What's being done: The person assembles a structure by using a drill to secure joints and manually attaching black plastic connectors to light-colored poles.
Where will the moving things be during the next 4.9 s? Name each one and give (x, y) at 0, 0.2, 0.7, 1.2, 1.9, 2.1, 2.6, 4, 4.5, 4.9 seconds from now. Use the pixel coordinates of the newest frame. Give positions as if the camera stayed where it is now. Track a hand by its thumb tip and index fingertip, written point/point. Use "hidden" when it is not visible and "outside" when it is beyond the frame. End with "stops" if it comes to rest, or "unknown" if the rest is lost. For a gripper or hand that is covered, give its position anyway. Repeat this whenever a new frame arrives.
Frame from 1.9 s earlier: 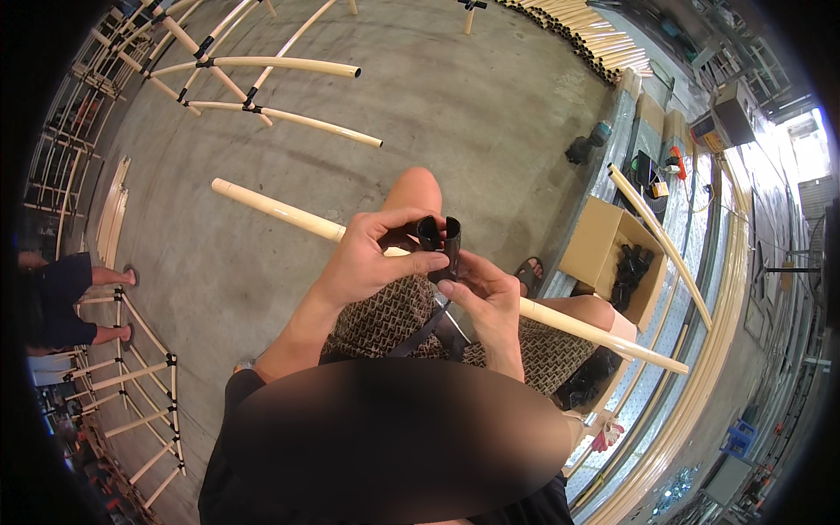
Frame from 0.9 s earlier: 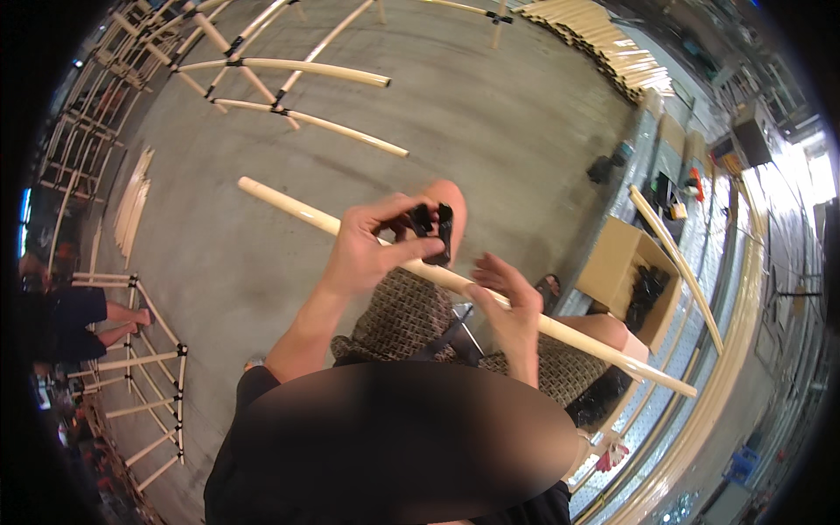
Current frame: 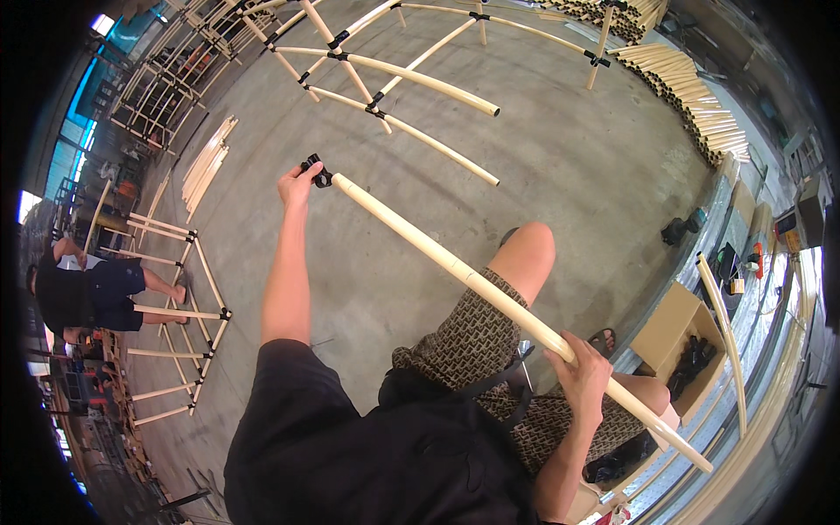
long cream pole: (512, 310) (514, 310) (517, 312) (518, 310) (523, 316) (525, 319) (556, 337) (543, 328) (535, 322) (534, 325)
black T-shaped connector: (318, 171) (322, 170) (331, 163) (336, 160) (337, 160) (337, 159) (329, 161) (344, 180) (369, 196) (375, 201)
left hand: (318, 164)/(313, 166) (325, 165)/(319, 166) (336, 161)/(329, 157) (341, 159)/(334, 151) (344, 163)/(338, 162) (345, 164)/(336, 160) (339, 161)/(333, 161) (355, 181)/(353, 175) (382, 198)/(377, 192) (386, 202)/(383, 194)

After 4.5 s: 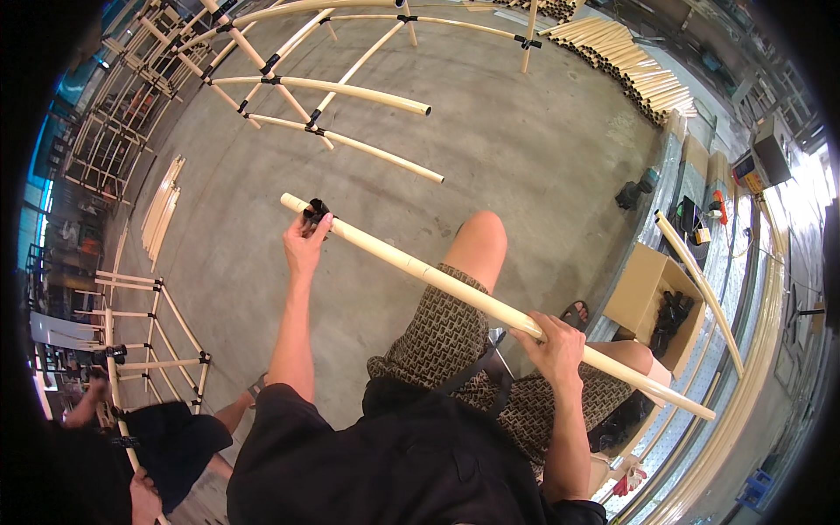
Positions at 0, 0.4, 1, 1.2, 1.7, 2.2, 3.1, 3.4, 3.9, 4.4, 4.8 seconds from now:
black T-shaped connector: (316, 215) (323, 219) (347, 227) (350, 227) (349, 222) (386, 235) (411, 241) (410, 240) (412, 238) (419, 242) (424, 245)
left hand: (328, 215)/(323, 210) (333, 219)/(329, 211) (359, 229)/(352, 224) (363, 230)/(357, 223) (364, 222)/(357, 216) (399, 239)/(389, 231) (423, 248)/(415, 236) (422, 248)/(415, 235) (423, 245)/(414, 238) (420, 244)/(421, 230) (426, 246)/(437, 233)

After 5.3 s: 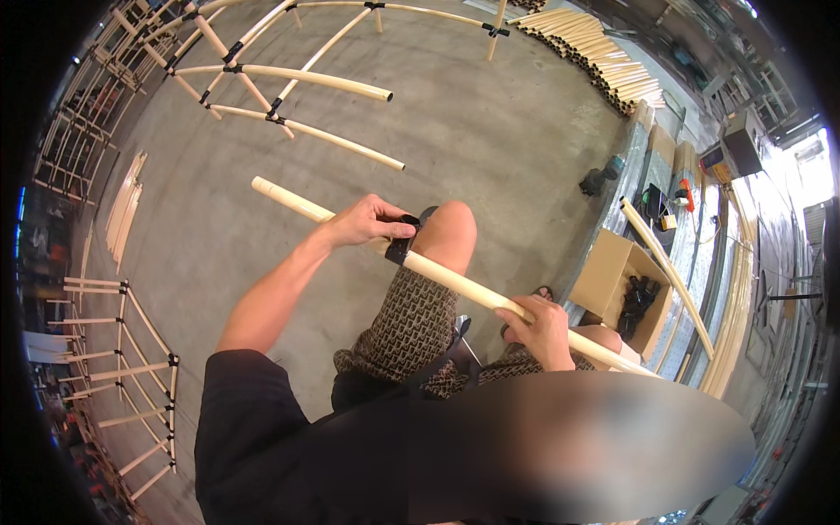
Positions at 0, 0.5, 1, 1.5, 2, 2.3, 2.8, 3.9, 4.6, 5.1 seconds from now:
long cream pole: (470, 290) (486, 297) (514, 309) (531, 317) (536, 308) (541, 304) (547, 292) (541, 303) (545, 301) (555, 313)
black T-shaped connector: (402, 240) (405, 246) (404, 233) (394, 221) (395, 213) (393, 210) (388, 199) (392, 198) hidden hidden
left hand: (412, 232)/(419, 226) (419, 230)/(418, 237) (409, 226)/(408, 233) (394, 217)/(397, 223) (392, 206)/(388, 219) (388, 198)/(379, 213) (380, 187)/(376, 199) (384, 193)/(390, 193) (396, 191)/(400, 196) (419, 188)/(422, 195)
right hand: (502, 312)/(515, 301) (414, 257)/(409, 244) (398, 257)/(405, 246) (389, 252)/(396, 239) (380, 240)/(389, 229) (378, 236)/(387, 229) (373, 230)/(381, 229) (378, 230)/(388, 229) (383, 225)/(383, 224) (398, 224)/(405, 222)

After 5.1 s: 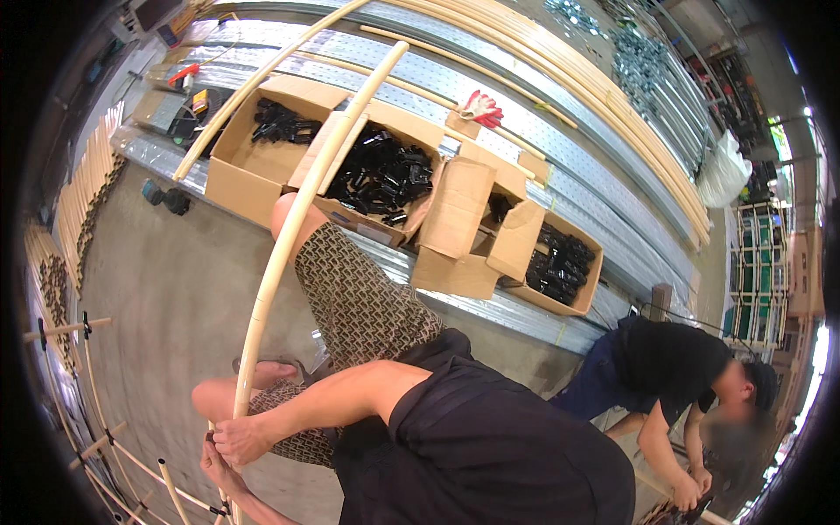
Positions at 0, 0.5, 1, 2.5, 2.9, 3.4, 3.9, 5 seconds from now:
long cream pole: (280, 257) (287, 220) (256, 238) (238, 252) (238, 288) (265, 276) (302, 263) (328, 273)
black T-shaped connector: hidden (204, 418) (194, 448) (178, 464) (183, 471) (187, 452) (185, 440) (183, 424)
long black cross connector: hidden hidden hidden hidden hidden (551, 241) (466, 120) (486, 115)
left hand: (206, 443)/(211, 432) (194, 402)/(201, 410) (191, 431)/(198, 441) (169, 444)/(180, 456) (176, 454)/(190, 467) (178, 435)/(189, 446) (177, 421)/(182, 430) (176, 409)/(181, 415)
right hand: (236, 456)/(233, 449) (307, 366)/(300, 360) (559, 290)/(561, 285) (543, 293)/(545, 291) (533, 282)/(542, 285) (543, 241)/(544, 247) (474, 105)/(464, 112) (486, 99)/(479, 110)

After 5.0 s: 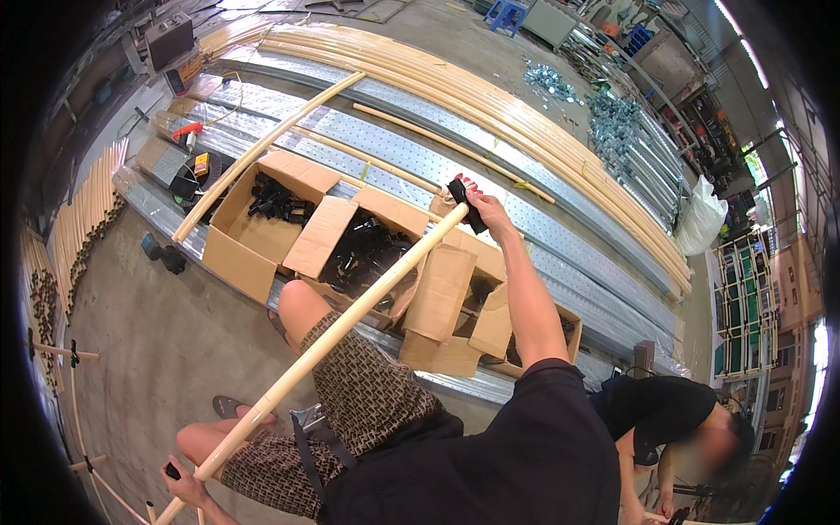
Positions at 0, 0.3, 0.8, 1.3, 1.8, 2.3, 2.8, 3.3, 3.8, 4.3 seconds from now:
long cream pole: (319, 349) (318, 346) (311, 352) (291, 379) (287, 370) (292, 348) (284, 355) (309, 373) (278, 389) (279, 396)
black T-shaped connector: (173, 471) (172, 470) (174, 477) (181, 472) (179, 464) (172, 473) (172, 481) (188, 500) (187, 480) (192, 483)
long black cross connector: (467, 206) (463, 206) (453, 212) (387, 267) (230, 428) (217, 460) stops
left hand: (167, 456)/(171, 463) (166, 454)/(170, 461) (168, 460)/(171, 465) (177, 456)/(181, 463) (175, 449)/(178, 456) (169, 457)/(169, 463) (172, 469)/(163, 471) (186, 487)/(178, 489) (168, 468)/(169, 470) (169, 463)/(176, 464)
right hand: (467, 190)/(461, 200) (449, 204)/(465, 205) (443, 213)/(449, 209) (386, 271)/(388, 249) (252, 467)/(233, 414) (390, 357)/(386, 362) (473, 292)/(475, 289) (482, 295)/(483, 294) (489, 285)/(492, 278) (497, 273)/(498, 268)

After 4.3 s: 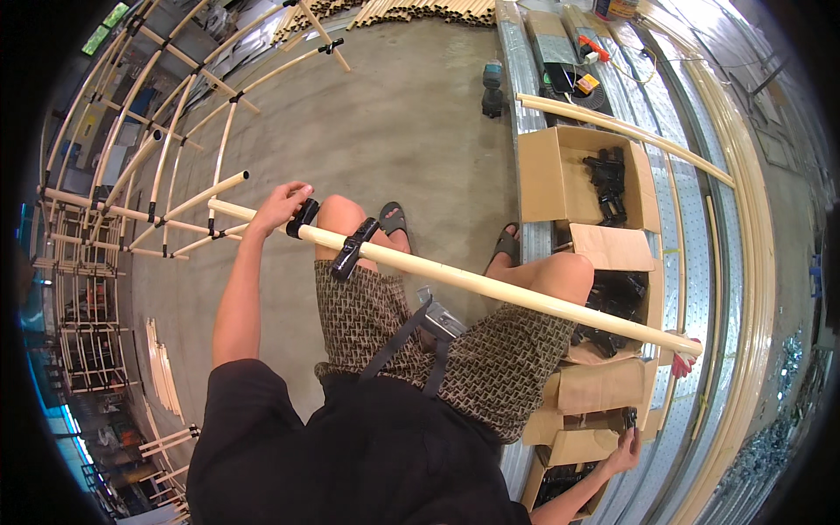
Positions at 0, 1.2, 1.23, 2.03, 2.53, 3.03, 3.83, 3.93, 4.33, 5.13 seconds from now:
long cream pole: (440, 272) (460, 276) stops
black T-shaped connector: (630, 420) (519, 329) (518, 329) (510, 334) (513, 329) (501, 320) (507, 311) (511, 311) (518, 306) (516, 299)
left hand: (309, 185)/(310, 191) (505, 343)/(514, 315) (505, 343)/(514, 315) (481, 337)/(499, 311) (489, 316)/(503, 306) (483, 302)/(497, 288) (489, 292)/(504, 277) (489, 293)/(504, 278) (490, 297)/(506, 280) (490, 287)/(498, 276)
right hand: (632, 430)/(636, 428) (539, 336)/(553, 309) (539, 334)/(552, 307) (525, 326)/(541, 309) (497, 331)/(536, 303) (487, 326)/(519, 303) (494, 320)/(530, 300) (497, 319)/(532, 298) (507, 316)/(537, 294) (506, 306)/(531, 284)

